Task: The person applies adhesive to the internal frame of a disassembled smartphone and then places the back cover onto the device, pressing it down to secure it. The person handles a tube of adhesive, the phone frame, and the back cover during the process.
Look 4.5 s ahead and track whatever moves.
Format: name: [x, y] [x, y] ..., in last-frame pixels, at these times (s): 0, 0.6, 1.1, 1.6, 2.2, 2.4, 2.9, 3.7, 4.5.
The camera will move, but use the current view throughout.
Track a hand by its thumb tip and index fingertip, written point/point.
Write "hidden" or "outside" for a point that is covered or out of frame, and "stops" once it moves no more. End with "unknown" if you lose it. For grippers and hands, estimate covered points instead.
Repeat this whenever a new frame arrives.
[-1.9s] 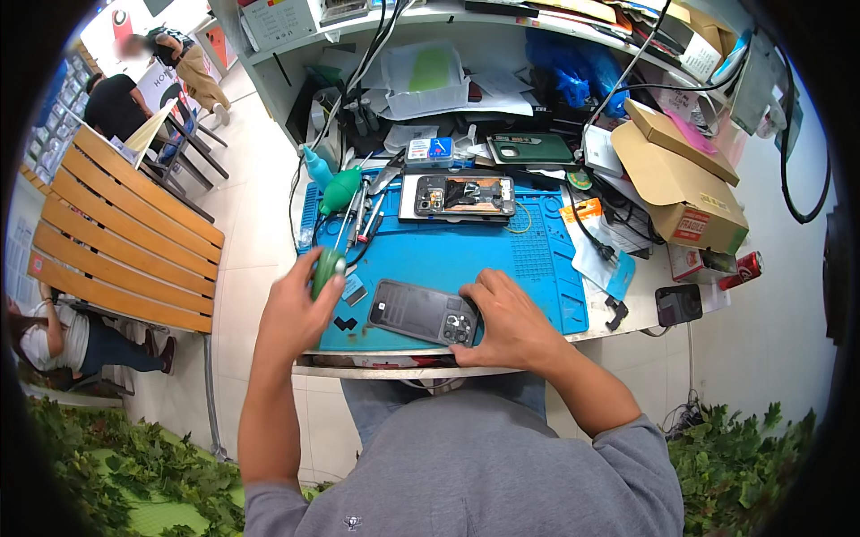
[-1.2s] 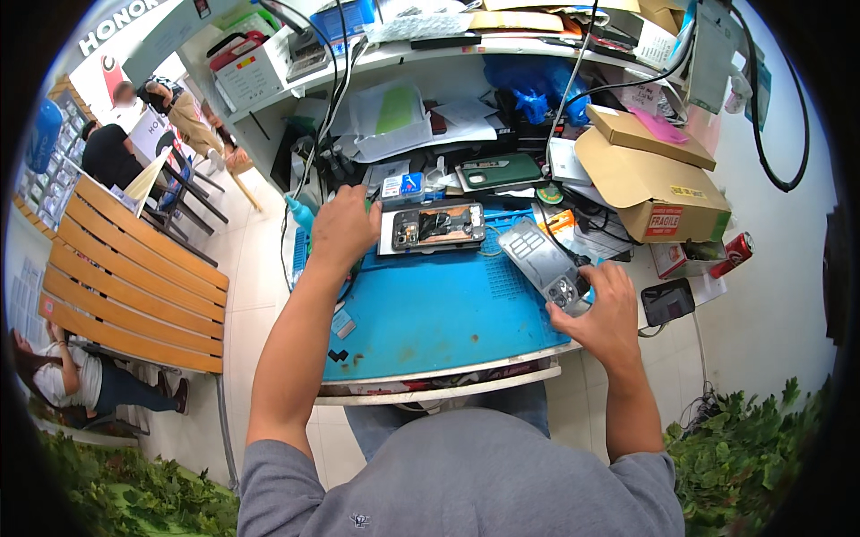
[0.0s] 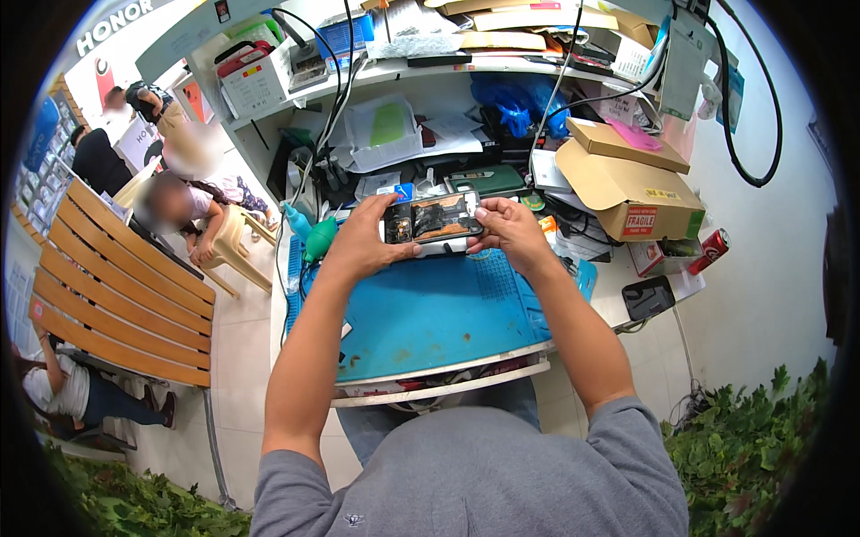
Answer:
disassembled smartphone: [433, 219] [436, 324] [434, 315] stops
white desk drawer: [441, 383] [441, 383] [424, 385] [427, 392] [434, 414] [438, 414] [426, 407] stops
white adhesive tube with red end: hidden hidden hidden hidden [389, 431] [389, 431] [387, 434] [314, 408] [364, 418]
left hand: [416, 251]/[393, 194] [407, 352]/[401, 303] [398, 362]/[384, 320] [384, 426]/[378, 401] [388, 450]/[382, 446] [372, 436]/[367, 423] [377, 449]/[367, 427] [290, 415]/[272, 385] [342, 433]/[334, 410]
right hand: [477, 208]/[472, 209] [482, 311]/[478, 302] [487, 396]/[476, 378] [487, 399]/[478, 385] [492, 442]/[487, 431] [494, 443]/[490, 435] [501, 403]/[503, 383] [510, 388]/[501, 370] [489, 409]/[467, 387]

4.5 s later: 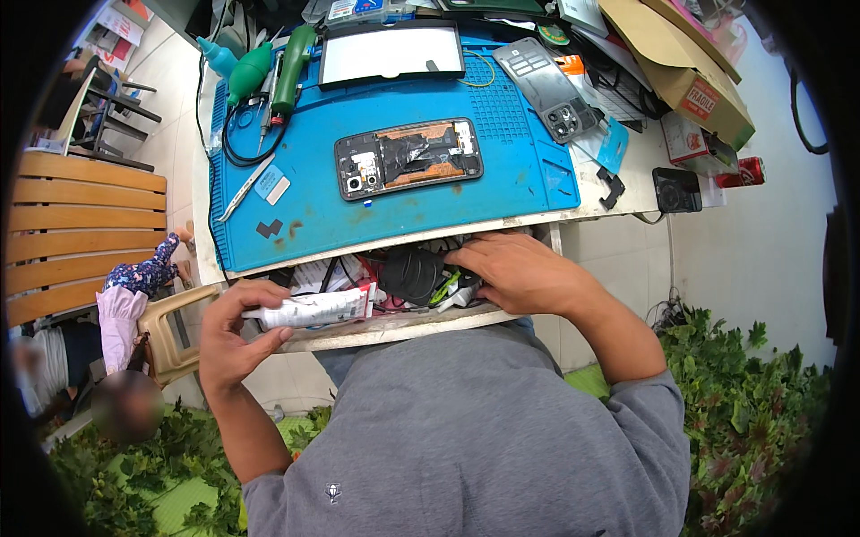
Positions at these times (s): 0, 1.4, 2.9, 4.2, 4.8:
white desk drawer: [400, 295] [400, 295] [400, 295] [400, 295] [388, 277]
B-7000 adhesive tube: hidden [407, 240] [411, 313] [342, 275] [229, 88]
small white nozzle cap: hidden [320, 226] [472, 317] [528, 175] [528, 175]
left hand: [291, 334]/[277, 303] [368, 249]/[340, 185] [446, 360]/[438, 297] [233, 381]/[291, 230] [168, 63]/[213, 42]
right hand: [478, 291]/[451, 259] [494, 268]/[487, 233] [461, 319]/[462, 309] [399, 325]/[389, 261] [379, 259]/[382, 232]

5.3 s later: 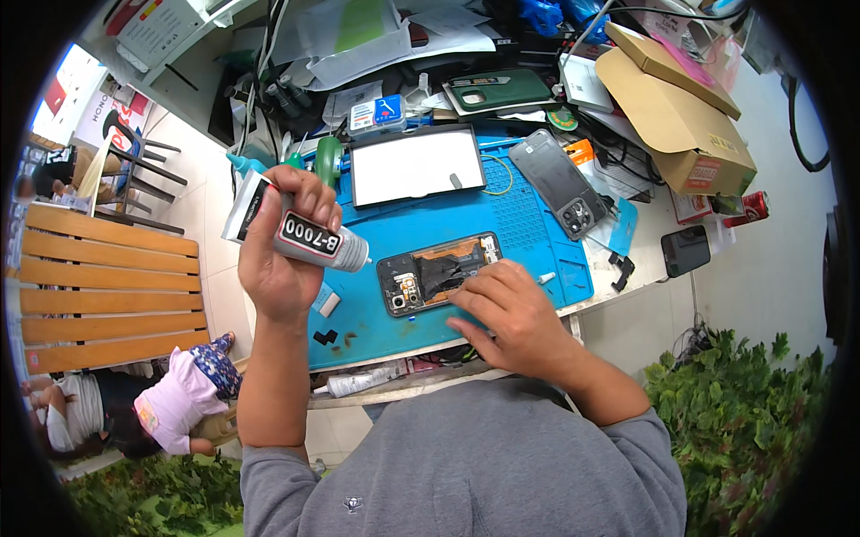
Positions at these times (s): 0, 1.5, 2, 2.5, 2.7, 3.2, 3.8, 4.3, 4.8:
B-7000 adhesive tube: [298, 231] [474, 182] [472, 188] [464, 186] [468, 186] [471, 185] [467, 191] [449, 195] [421, 200]
left hand: [259, 191]/[291, 185] [488, 143]/[476, 169] [486, 147]/[479, 172] [474, 145]/[463, 163] [474, 145]/[461, 165] [481, 148]/[475, 167] [481, 152]/[467, 176] [458, 151]/[444, 177] [422, 157]/[412, 182]
right hand: [454, 327]/[451, 300] [433, 350]/[440, 305] stops

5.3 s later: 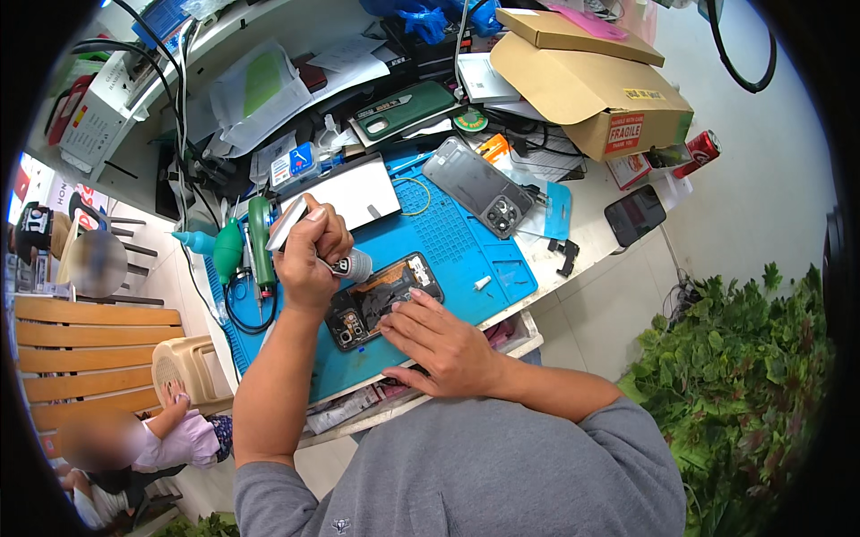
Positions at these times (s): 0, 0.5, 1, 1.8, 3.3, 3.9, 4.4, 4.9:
B-7000 adhesive tube: [325, 248] [305, 263] [278, 281] [264, 303] [289, 342] [308, 333] [321, 325] [340, 315]
left hand: [314, 209]/[313, 234] [288, 224]/[289, 246] [259, 244]/[260, 266] [242, 265]/[247, 290] [270, 313]/[278, 331] [292, 305]/[295, 323] [308, 294]/[310, 314] [331, 280]/[332, 302]
right hand: [389, 374]/[384, 329] [391, 373]/[386, 329] [393, 371]/[387, 327] [412, 341]/[395, 272] [425, 320]/[404, 252] [435, 341]/[431, 312] [445, 346]/[446, 310] [449, 349]/[454, 313]

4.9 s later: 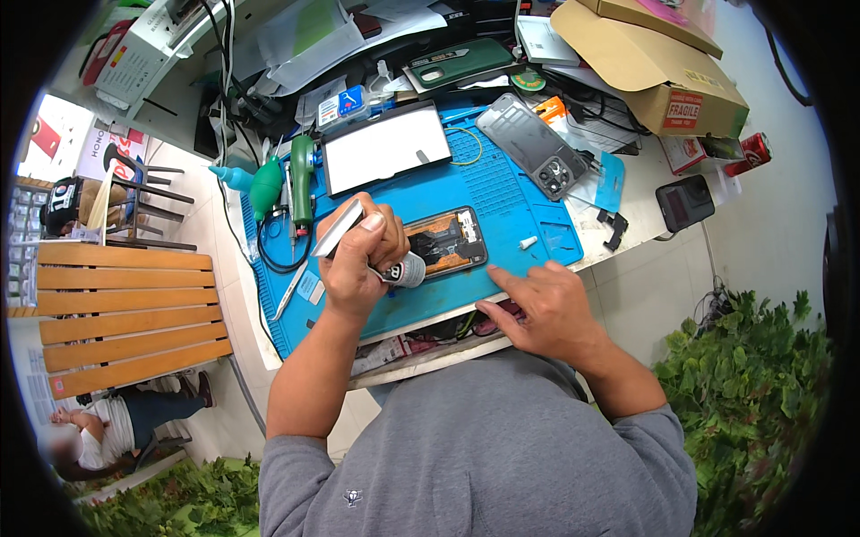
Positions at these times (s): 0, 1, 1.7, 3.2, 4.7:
B-7000 adhesive tube: [376, 255] [425, 235] [455, 226] [438, 192] [371, 173]
left hand: [371, 216]/[369, 241] [429, 197]/[420, 224] [462, 187]/[450, 215] [431, 143]/[422, 172] [305, 122]/[332, 151]

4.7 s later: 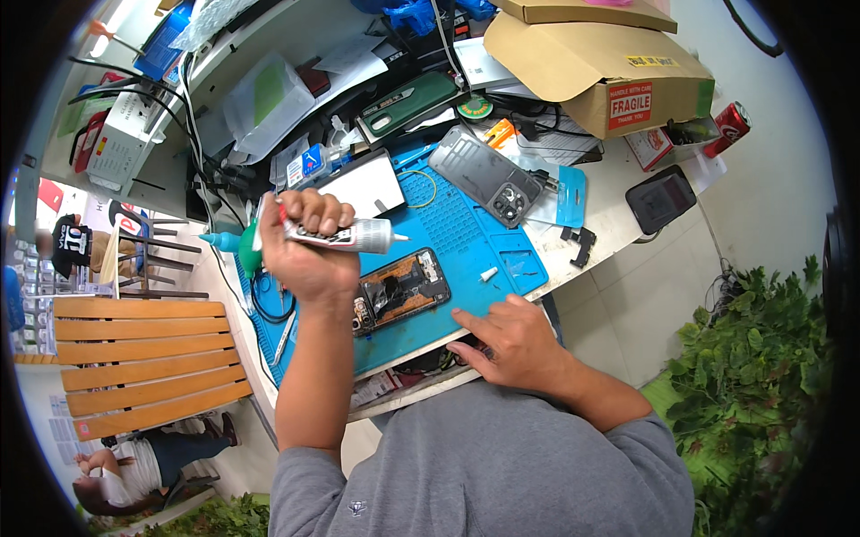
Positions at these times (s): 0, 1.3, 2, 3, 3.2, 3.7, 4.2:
B-7000 adhesive tube: [329, 232] [382, 263] [386, 269] [580, 328] [572, 328] [521, 319] [513, 318]
small white nozzle cap: [488, 274] [488, 274] [488, 274] [488, 274] [484, 278] [474, 290] [477, 304]
left hand: [265, 196]/[292, 218] [363, 221]/[366, 245] [365, 225]/[370, 253] [486, 300]/[493, 272] [486, 285]/[491, 268] [474, 293]/[478, 287] [466, 301]/[472, 296]
right hand: [455, 349]/[456, 315] [431, 417]/[423, 390] [432, 410]/[422, 380] [554, 316]/[571, 286] [523, 336]/[549, 311] [481, 338]/[514, 306] [483, 332]/[507, 300]

